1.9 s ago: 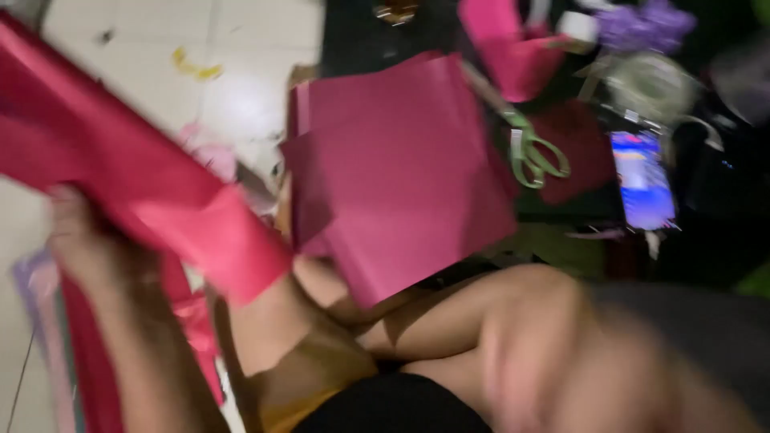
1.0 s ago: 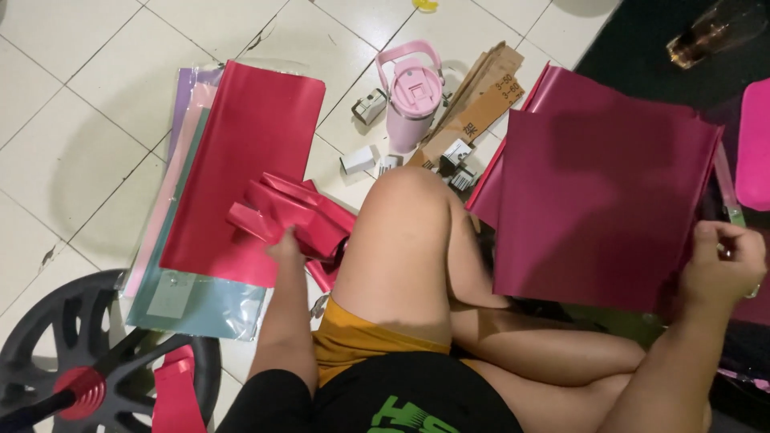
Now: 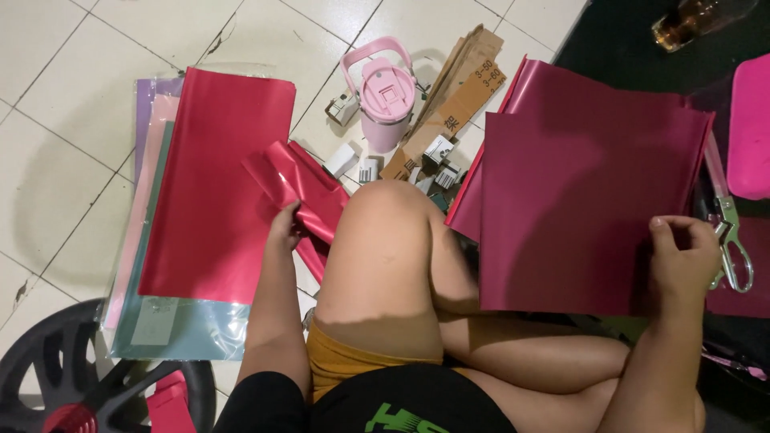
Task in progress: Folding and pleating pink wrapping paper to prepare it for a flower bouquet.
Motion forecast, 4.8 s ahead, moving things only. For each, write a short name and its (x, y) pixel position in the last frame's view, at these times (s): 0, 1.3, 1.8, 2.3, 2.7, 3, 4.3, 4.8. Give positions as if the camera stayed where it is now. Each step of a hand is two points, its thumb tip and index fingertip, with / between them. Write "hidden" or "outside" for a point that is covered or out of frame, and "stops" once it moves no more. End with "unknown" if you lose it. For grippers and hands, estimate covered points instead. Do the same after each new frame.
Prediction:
folded red-pink wrapping paper: (297, 196) (279, 233) (277, 218) stops
maroon and red-pink wrapping sheet: (584, 214) (581, 208) (564, 212) (555, 213) (558, 205) (562, 198) (600, 185) (588, 180)
left hand: (296, 200)/(302, 207) (284, 243)/(261, 234) (276, 182)/(260, 169) (472, 211)/(449, 204) (495, 211)/(475, 197) (495, 210)/(477, 199) (573, 175)/(583, 154) (558, 182)/(580, 146)
right hand: (659, 221)/(665, 224) (664, 219)/(670, 221) (660, 221)/(677, 218) (653, 216)/(683, 213) (625, 210)/(665, 202) (628, 208)/(651, 212) (657, 212)/(670, 211) (623, 178)/(622, 164)

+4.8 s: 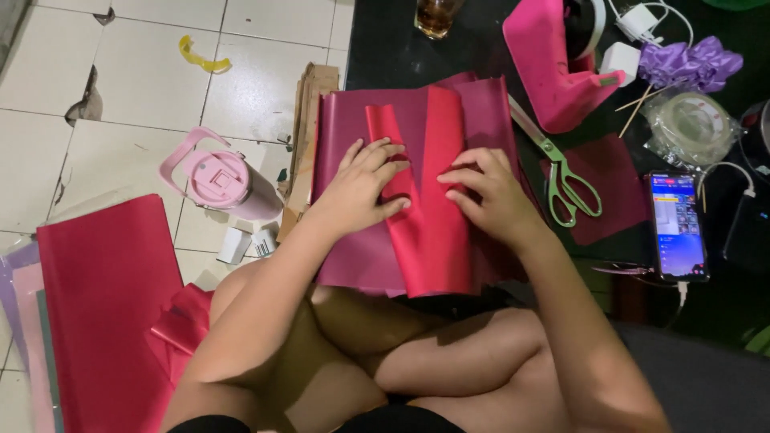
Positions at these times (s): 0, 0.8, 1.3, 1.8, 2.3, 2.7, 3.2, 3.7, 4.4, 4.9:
left hand: (403, 207)/(408, 166) (402, 189)/(408, 162) (403, 188)/(412, 162) (404, 189)/(408, 168) (412, 178)/(417, 131) (412, 182)/(414, 121) (410, 183)/(410, 125) (407, 185)/(409, 126) stops
right hand: (450, 188)/(443, 174) (430, 204)/(427, 166) (431, 205)/(428, 166) (422, 204)/(422, 159) (422, 208)/(423, 160) (597, 79)/(604, 63) (606, 67)/(605, 64) (571, 124)/(582, 130) (421, 138)/(430, 123) (415, 138)/(425, 126)

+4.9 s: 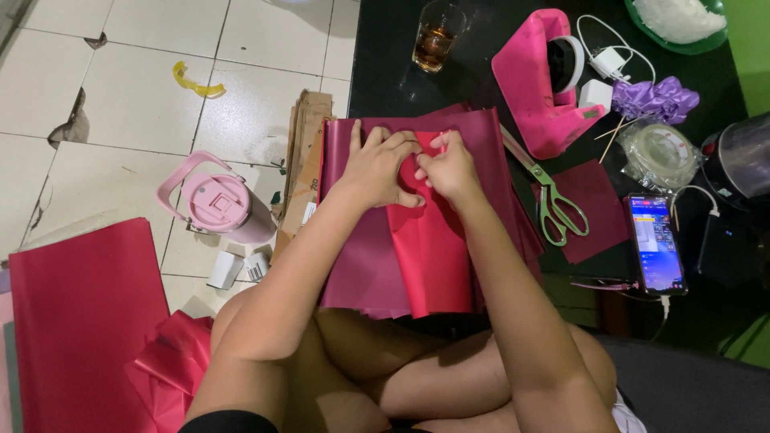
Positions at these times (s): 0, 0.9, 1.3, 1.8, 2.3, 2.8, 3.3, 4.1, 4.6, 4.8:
maroon and red-pink wrapping sheet: (430, 221) (425, 222) (407, 210) (96, 253) (173, 365) stops
maroon and red-pink wrapping sheet: (367, 250) (367, 250) (367, 250) (367, 250) (415, 207) (411, 207) (430, 212) (425, 213) (441, 213) (443, 212)
left hand: (416, 205)/(415, 152) (420, 210)/(419, 151) (402, 208)/(362, 182) (106, 306)/(88, 300) (181, 393)/(145, 406) (328, 255)/(309, 235) (374, 254)/(365, 256) (346, 202)/(348, 200) (411, 218)/(421, 198) (414, 215)/(427, 194)
right hand: (423, 159)/(433, 147) (445, 222)/(474, 200) (430, 222)/(459, 189) (503, 197)/(507, 183) (482, 218)/(504, 210) (471, 223)/(493, 205) (463, 227)/(498, 191) (470, 230)/(482, 179) (440, 223)/(425, 211) (432, 209)/(423, 200)

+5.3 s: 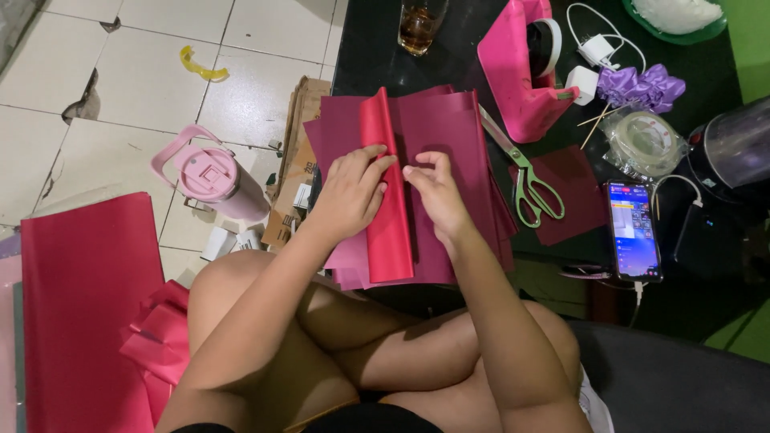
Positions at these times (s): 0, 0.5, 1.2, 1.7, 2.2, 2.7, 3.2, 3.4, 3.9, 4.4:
left hand: (383, 182)/(394, 156) (388, 186)/(394, 162) (394, 194)/(392, 144) (394, 202)/(387, 134) (392, 198)/(387, 134) (391, 189)/(390, 135) (400, 170)/(394, 133) (402, 167)/(394, 129) (401, 169)/(394, 130) (396, 197)/(396, 149)
right hand: (405, 169)/(418, 158) (400, 189)/(402, 171) (397, 203)/(401, 167) (471, 198)/(491, 189) (414, 187)/(410, 179) (404, 209)/(399, 182) (399, 189)/(405, 176) (399, 193)/(402, 160) (400, 203)/(403, 164) (400, 216)/(409, 159)

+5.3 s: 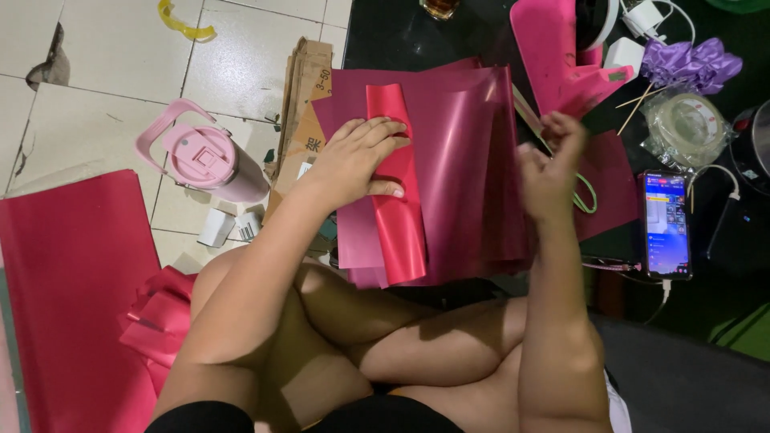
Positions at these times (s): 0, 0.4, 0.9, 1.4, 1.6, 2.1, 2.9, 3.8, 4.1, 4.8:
maroon and red-pink wrapping sheet: (431, 183) (435, 185) (427, 189) (436, 187) (443, 186) (441, 185) (416, 185) stops
left hand: (403, 199)/(405, 143) (401, 202)/(402, 145) (403, 206)/(408, 134) (402, 206)/(404, 133) (405, 205)/(405, 129) (404, 204)/(403, 130) (401, 201)/(403, 131) (407, 179)/(406, 130) stops
right hand: (516, 148)/(550, 113) (476, 178)/(510, 141) (463, 161)/(473, 127) (480, 175)/(516, 123) (497, 185)/(525, 144) (499, 185)/(525, 142) (418, 190)/(420, 146) (411, 177)/(416, 136) (405, 187)/(410, 139) (405, 194)/(420, 139)

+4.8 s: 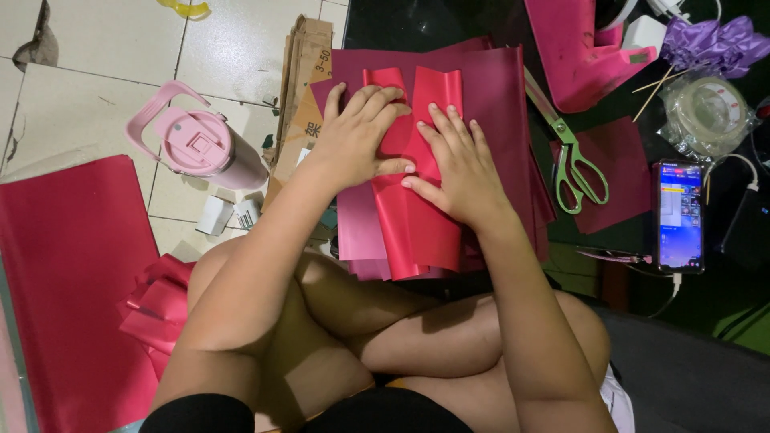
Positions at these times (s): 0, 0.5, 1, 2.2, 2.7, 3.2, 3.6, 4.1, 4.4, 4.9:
left hand: (409, 169)/(407, 111) (407, 169)/(408, 108) (413, 169)/(411, 115) (408, 173)/(411, 122) (415, 133)/(418, 95) (418, 137)/(418, 92) (417, 135)/(418, 91) (420, 135)/(419, 93) (418, 135)/(419, 92) (419, 148)/(422, 92)
right hand: (404, 185)/(421, 127) (397, 214)/(423, 134) (401, 211)/(419, 155) (421, 196)/(431, 132) (419, 197)/(435, 130) (593, 108)/(604, 84) (702, 49)/(696, 44) (464, 132)/(475, 120) (418, 174)/(435, 107) (418, 180)/(436, 108)

